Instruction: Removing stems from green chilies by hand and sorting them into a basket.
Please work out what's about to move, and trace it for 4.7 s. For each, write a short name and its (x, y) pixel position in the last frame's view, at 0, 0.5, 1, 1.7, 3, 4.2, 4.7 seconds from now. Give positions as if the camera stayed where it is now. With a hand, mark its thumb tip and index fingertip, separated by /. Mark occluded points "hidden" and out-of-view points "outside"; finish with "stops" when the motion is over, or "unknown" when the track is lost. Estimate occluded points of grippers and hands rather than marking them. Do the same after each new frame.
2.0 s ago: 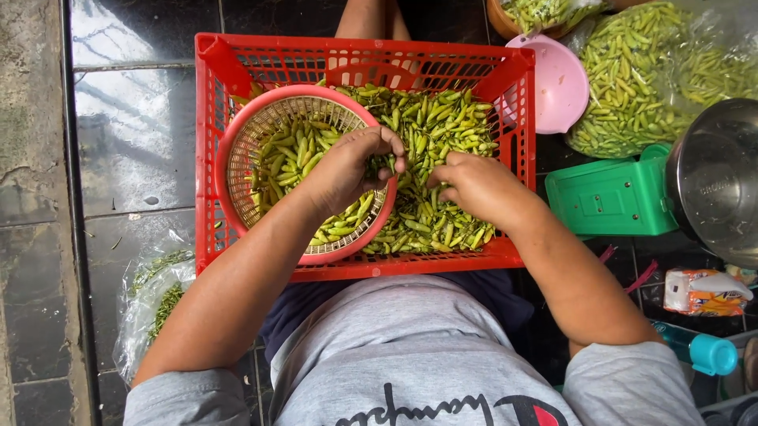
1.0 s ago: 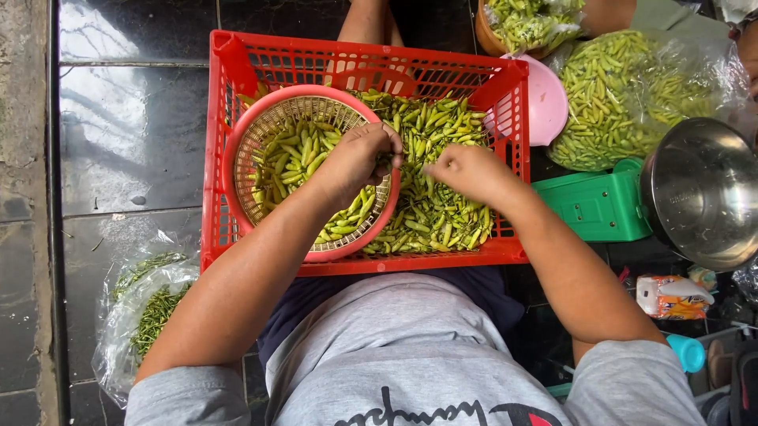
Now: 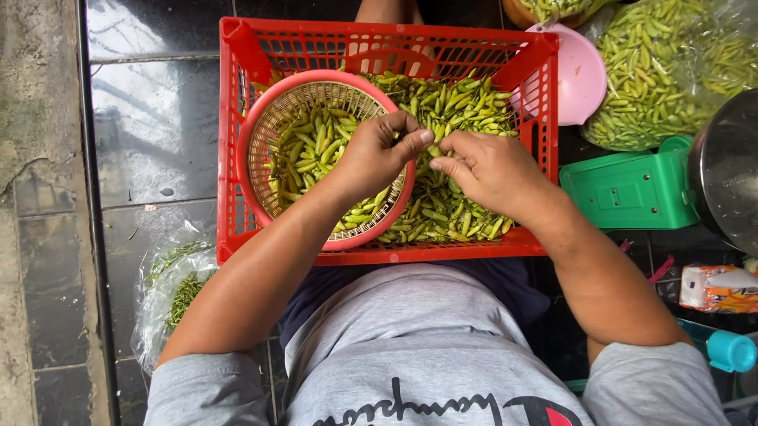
bunch of chili stems: (366, 121) (342, 103) (360, 105) (354, 118) (205, 299) hidden hidden
left hand: (431, 134)/(423, 145) (336, 54)/(351, 74) (356, 68)/(372, 84) (356, 83)/(366, 103) (199, 320)/(193, 281) (507, 76)/outside (431, 147)/(436, 130)
right hand: (439, 159)/(442, 153) (371, 176)/(363, 159) (372, 216)/(372, 213) (397, 118)/(391, 100) (493, 151)/(488, 134) (419, 215)/(429, 178) (429, 226)/(422, 186)

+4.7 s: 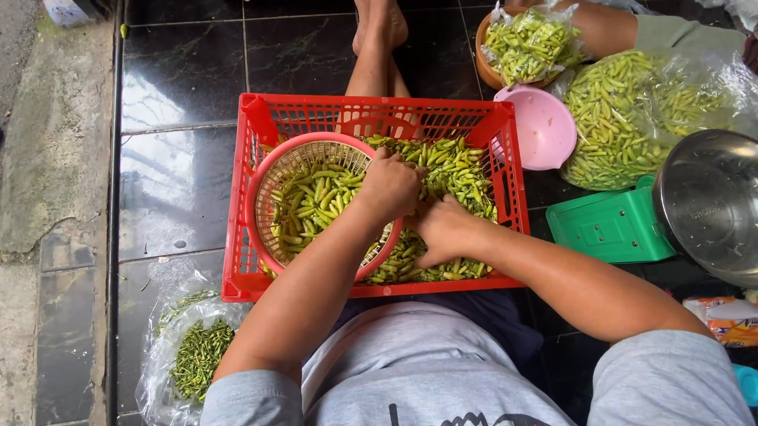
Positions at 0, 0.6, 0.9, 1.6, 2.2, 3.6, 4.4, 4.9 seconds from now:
left hand: (416, 192)/(420, 176) (409, 184)/(411, 181) (410, 170)/(409, 160) (418, 171)/(418, 172) (425, 137)/(431, 144) (415, 173)/(416, 176) (411, 175)/(414, 182) (428, 183)/(426, 193)
right hand: (418, 262)/(411, 227) (452, 193)/(444, 164) (438, 181)/(427, 173) (450, 174)/(448, 171) (433, 138)/(431, 124) (432, 148)/(427, 150) (442, 160)/(440, 153) (436, 153)/(437, 155)

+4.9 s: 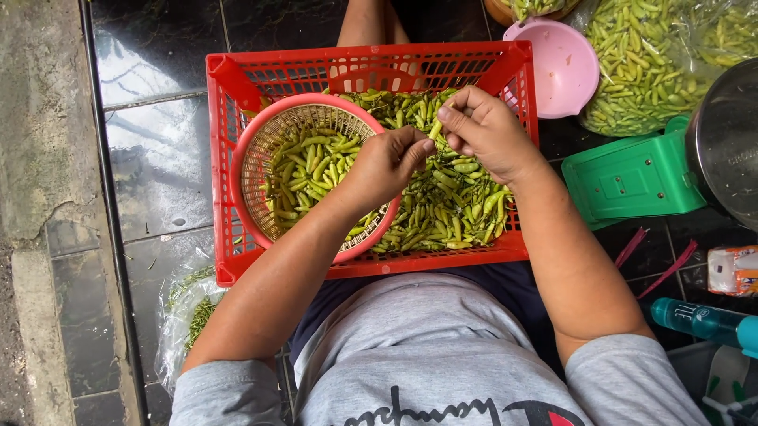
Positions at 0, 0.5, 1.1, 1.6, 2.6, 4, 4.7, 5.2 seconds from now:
left hand: (431, 147)/(430, 158) (431, 143)/(426, 154) (399, 113)/(408, 122) (381, 127)/(400, 127) (397, 103)/(395, 114) (409, 125)/(414, 142) (444, 151)/(440, 154) (445, 152)/(442, 157)
right hand: (441, 110)/(442, 113) (440, 114)/(437, 124) (418, 161)/(415, 163) (442, 153)/(438, 147) (441, 100)/(436, 102) (458, 150)/(447, 135) (467, 114)/(465, 112) (451, 123)/(467, 120)

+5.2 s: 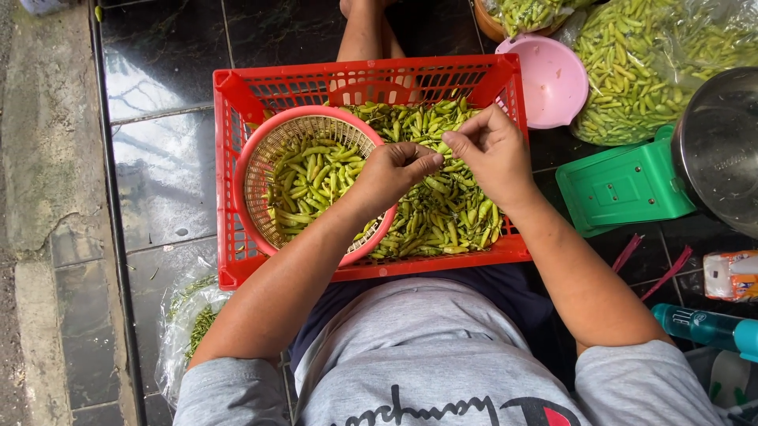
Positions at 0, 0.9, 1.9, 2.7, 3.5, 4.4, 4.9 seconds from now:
green chili: hidden hidden hidden hidden hidden (441, 149) (432, 162)
left hand: (440, 164)/(438, 168) (427, 146)/(427, 148) (419, 156)/(410, 161) (410, 135)/(416, 148) (428, 161)/(434, 175) (439, 167)/(441, 164) (424, 177)/(425, 181)
right hand: (445, 136)/(460, 133) (440, 154)/(437, 144) (434, 183)/(434, 177) (467, 125)/(454, 122) (441, 148)/(444, 144) (449, 139)/(443, 147) (436, 153)/(437, 160)

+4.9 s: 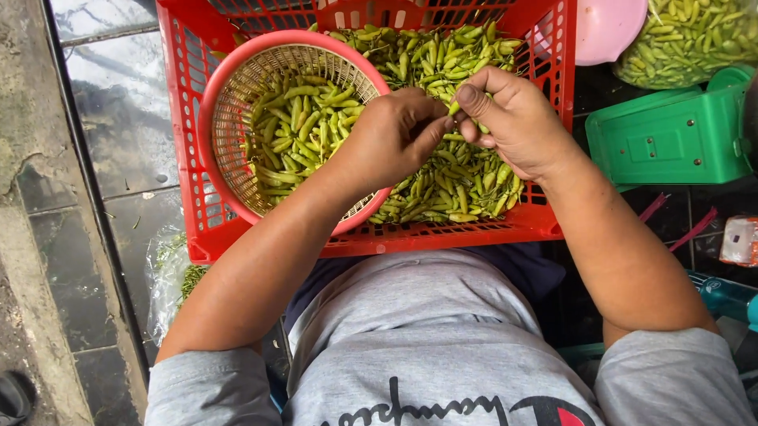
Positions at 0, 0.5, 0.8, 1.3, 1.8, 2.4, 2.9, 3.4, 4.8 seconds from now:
green chili: (455, 106) (453, 58) hidden hidden hidden hidden hidden hidden hidden
bunch of chili stems: hidden (384, 55) (286, 36) hidden hidden hidden hidden hidden hidden
left hand: (444, 126)/(444, 132) (381, 74)/(390, 79) (283, 51)/(297, 51) (369, 74)/(381, 67) (422, 92)/(409, 105) (413, 71)/(413, 85) (403, 90)/(419, 84) (395, 66)/(421, 60) (425, 125)/(427, 128)
right hand: (461, 94)/(460, 103) (462, 38)/(442, 36) (368, 110)/(357, 72) (435, 150)/(438, 147) (432, 90)/(431, 60) (456, 84)/(447, 65) (444, 151)/(447, 141) (441, 87)/(444, 75) (443, 134)/(444, 126)

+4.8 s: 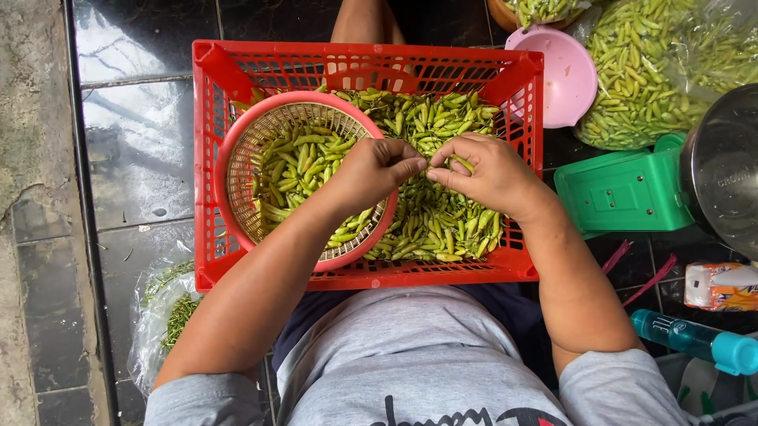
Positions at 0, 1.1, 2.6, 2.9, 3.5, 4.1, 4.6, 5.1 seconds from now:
bunch of chili stems: hidden (373, 120) hidden hidden hidden (346, 100) (371, 123) (393, 141)
left hand: (421, 169)/(422, 172) (372, 102)/(385, 112) (380, 91)/(393, 110) (401, 104)/(400, 112) (405, 114)/(402, 123) (341, 73)/(352, 84) (377, 99)/(391, 109) (400, 112)/(416, 125)
right hand: (436, 177)/(437, 170) (434, 151)/(424, 139) (444, 97)/(452, 88) (426, 117)/(447, 96) (414, 134)/(430, 94) (399, 150)/(381, 124) (441, 161)/(439, 137) (455, 203)/(445, 190)

